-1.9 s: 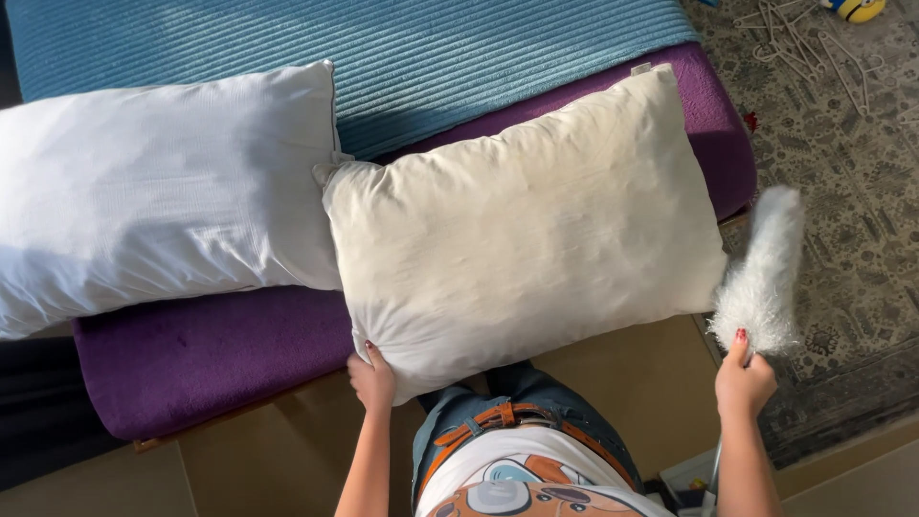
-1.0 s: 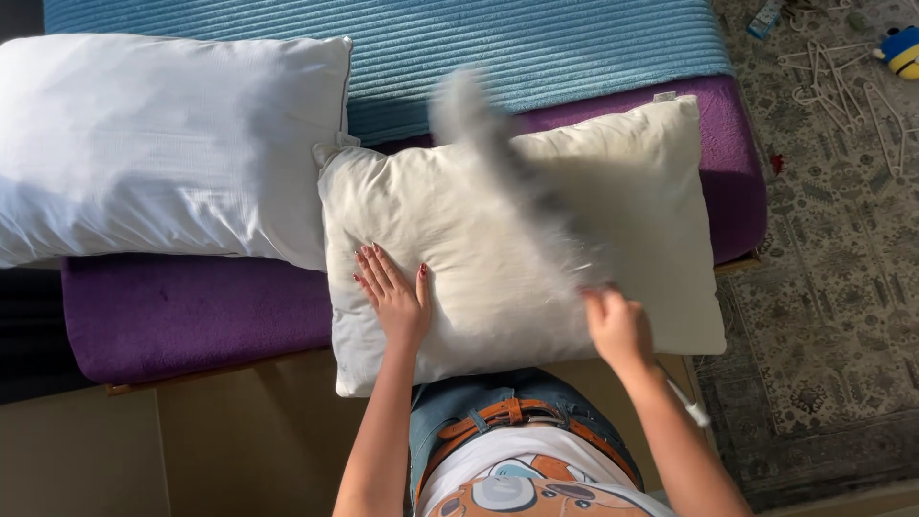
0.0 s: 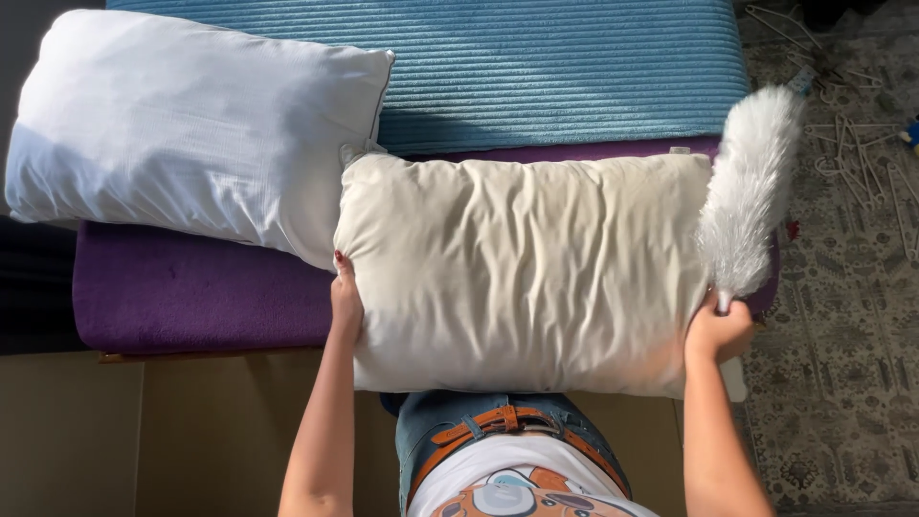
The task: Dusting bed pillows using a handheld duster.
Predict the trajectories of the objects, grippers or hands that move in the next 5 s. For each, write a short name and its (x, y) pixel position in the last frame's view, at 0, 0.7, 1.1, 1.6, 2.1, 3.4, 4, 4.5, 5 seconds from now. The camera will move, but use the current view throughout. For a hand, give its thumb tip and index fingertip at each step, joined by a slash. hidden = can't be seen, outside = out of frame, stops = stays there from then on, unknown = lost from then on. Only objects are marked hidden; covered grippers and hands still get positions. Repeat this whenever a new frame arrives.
fluffy white duster: (747, 198) (669, 120) (659, 135) (474, 193) (375, 216) (392, 250) (221, 246) (267, 207) (273, 216)
cream pillow: (528, 273) (583, 200) stops
white pillow: (194, 136) (194, 136) (194, 136) (194, 136) (199, 152) (230, 194) (233, 201) (226, 210) (237, 202)
left hand: (342, 256)/(362, 264) (439, 268)/(418, 262) (412, 288)/(415, 282) (319, 252)/(325, 254) (196, 203)/(231, 230) (184, 310)/(179, 304) (181, 299)/(191, 305) (184, 325)/(195, 321) (197, 319)/(209, 316)
right hand: (715, 293)/(709, 309) (661, 229)/(674, 247) (652, 242)/(662, 258) (490, 300)/(486, 303) (362, 304)/(365, 317) (389, 350)/(383, 363) (237, 336)/(246, 340) (235, 311)/(246, 318) (267, 333)/(270, 363)

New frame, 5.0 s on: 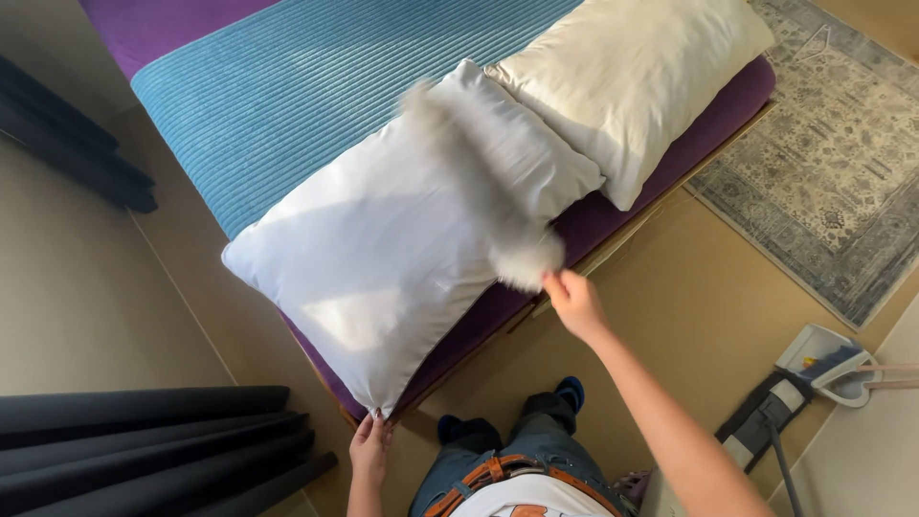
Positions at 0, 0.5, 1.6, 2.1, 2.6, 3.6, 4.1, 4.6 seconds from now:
fluffy white duster: (485, 190) (387, 410) (417, 252) (409, 229) (396, 218) (396, 254) (413, 274) (421, 248)
left hand: (379, 413)/(381, 408) (379, 417)/(381, 412) (379, 415)/(380, 409) (380, 416)/(381, 409) (385, 422)/(386, 412) (396, 418)/(397, 409) (379, 456)/(377, 443) (354, 420)/(354, 417)
right hand: (544, 276)/(560, 300) (477, 378)/(489, 375) (481, 328)/(491, 335) (472, 320)/(488, 327) (484, 280)/(491, 287) (484, 310)/(492, 311) (482, 339)/(488, 341) (504, 302)/(505, 303)

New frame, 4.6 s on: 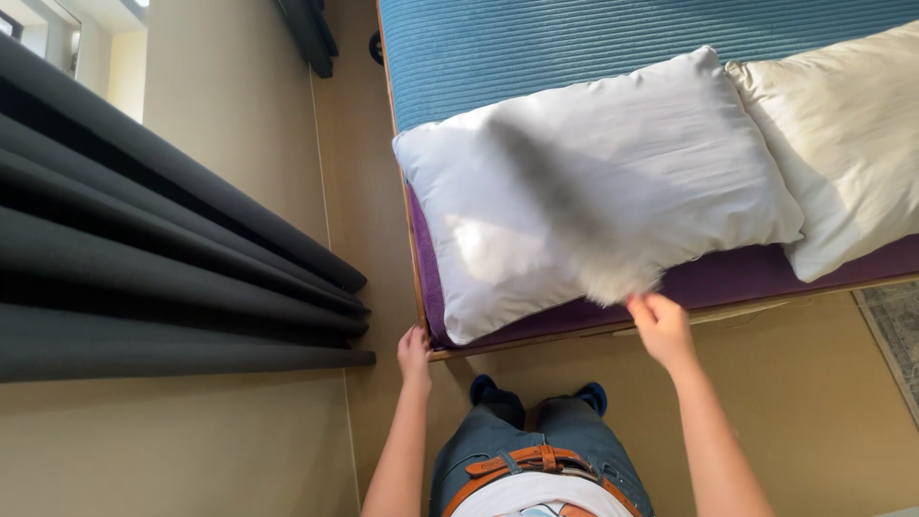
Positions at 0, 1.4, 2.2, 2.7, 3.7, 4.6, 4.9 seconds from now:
fluffy white duster: (567, 213) (783, 181) (738, 95) (444, 188) (473, 184) (430, 157) (450, 359)
white pillow: (592, 190) (558, 182) (597, 143) (593, 161) (580, 172) (579, 183) (578, 184)
left hand: (418, 328)/(418, 325) (423, 317)/(420, 330) (470, 247)/(433, 230) (482, 268)/(460, 250) (482, 331)/(465, 284) (471, 358)/(474, 353) (471, 380)/(474, 372)
right hand: (622, 306)/(621, 308) (761, 256)/(751, 276) (749, 148)/(748, 158) (536, 219)/(539, 225) (506, 233)/(509, 226) (503, 258)/(495, 237) (515, 365)/(488, 355)

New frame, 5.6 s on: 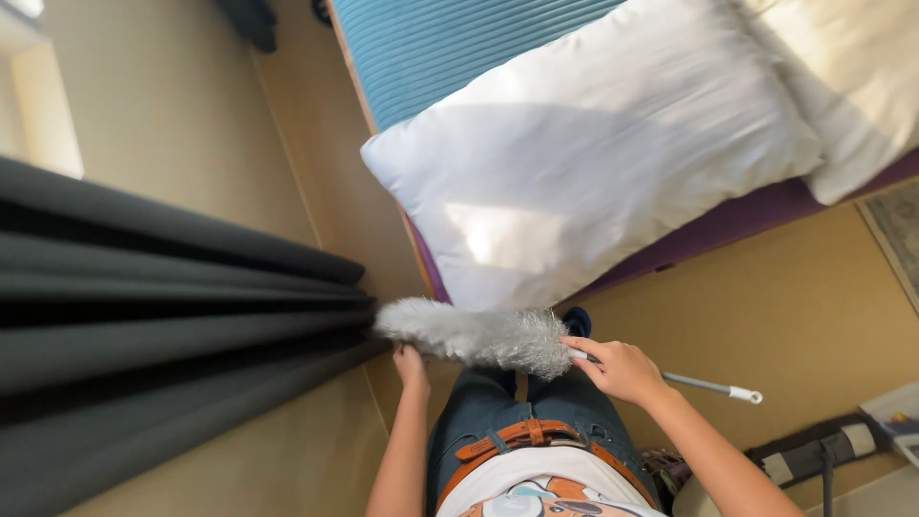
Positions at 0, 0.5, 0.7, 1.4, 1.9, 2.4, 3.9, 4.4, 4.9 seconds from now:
fluffy white duster: (478, 337) (601, 221) (584, 193) (773, 294) (773, 232) (624, 194) (676, 104) outside (431, 212)
white pillow: (589, 155) (577, 164) (580, 159) (558, 164) (564, 159) (564, 163) (606, 140) (594, 144) (594, 144)
left hand: (404, 335)/(414, 340) (467, 275)/(452, 281) (454, 249)/(453, 247) (409, 247)/(425, 253) (421, 277)/(421, 291) (417, 283)/(413, 292) (517, 209)/(460, 188) (528, 223)/(470, 203) (524, 257)/(480, 214)
right hand: (577, 363)/(563, 342) (619, 316)/(626, 356) (605, 305)/(603, 327) (714, 333)/(708, 348) (713, 270)/(701, 290) (660, 263)/(660, 280) (709, 186)/(716, 212) (753, 99)/(751, 119) (504, 204)/(512, 221)

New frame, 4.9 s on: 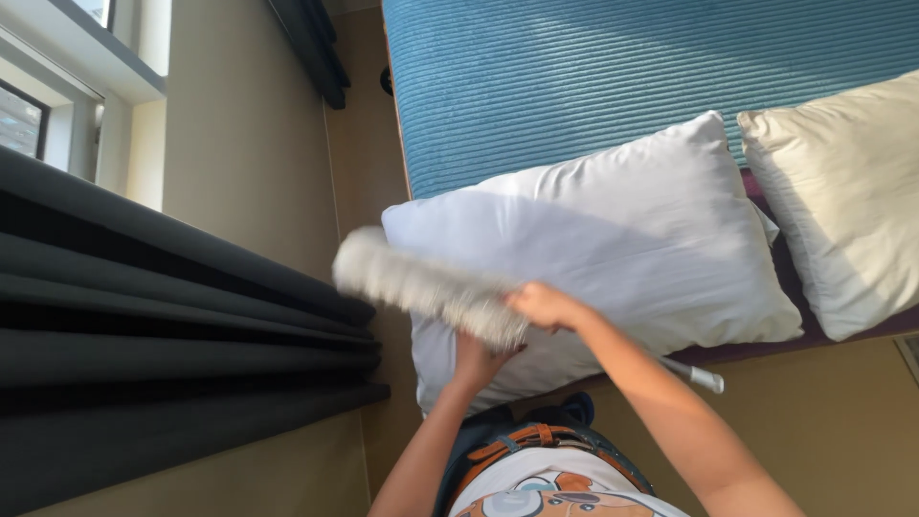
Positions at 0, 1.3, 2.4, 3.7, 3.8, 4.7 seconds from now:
fluffy white duster: (434, 292) (439, 380) (563, 273) (850, 365) (815, 314) (639, 226)
left hand: (518, 346)/(480, 298) (386, 354)/(381, 351) (390, 367)/(411, 366) (526, 304)/(496, 263) (543, 305)/(505, 261) (549, 300)/(516, 261)
right hand: (503, 294)/(510, 309) (518, 400)/(523, 393) (555, 382)/(556, 377) (784, 400)/(767, 419) (752, 371)/(745, 372) (691, 307)/(703, 300)

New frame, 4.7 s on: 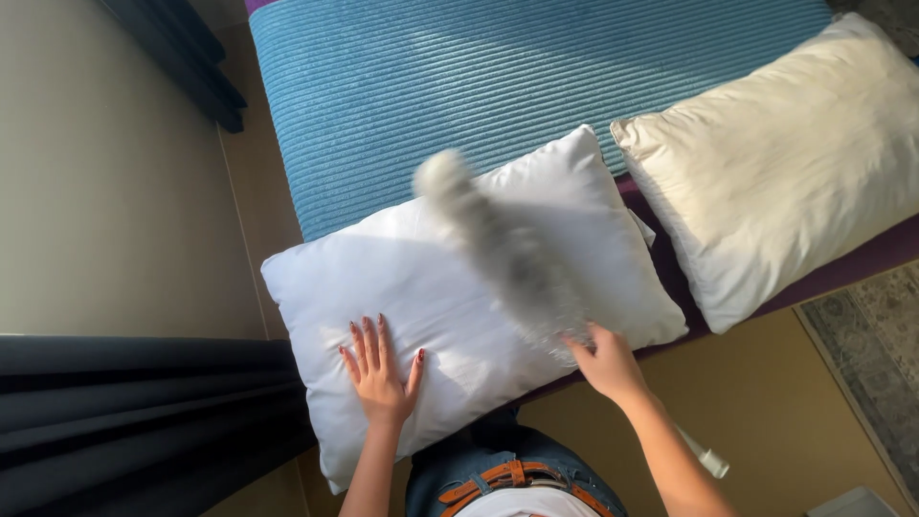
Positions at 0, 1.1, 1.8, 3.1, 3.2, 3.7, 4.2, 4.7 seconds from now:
fluffy white duster: (510, 258) (454, 211) (361, 274) (641, 190) (646, 178) (767, 163) (480, 273) (698, 336)
white pillow: (467, 299) (467, 299) (467, 299) (437, 313) (439, 307) (477, 211) (472, 275) (462, 292)
left hand: (420, 352)/(377, 319) (376, 389)/(326, 371) (335, 449)/(309, 423) (280, 347)/(297, 345) (276, 332)/(292, 328) (287, 341)/(278, 306) (368, 363)/(359, 371) (328, 369)/(354, 384)
right hand: (564, 338)/(579, 325) (510, 308)/(514, 278) (406, 350)/(404, 339) (612, 263)/(623, 263) (614, 252)/(628, 250) (704, 199)/(729, 188) (498, 380)/(501, 362) (647, 387)/(649, 391)

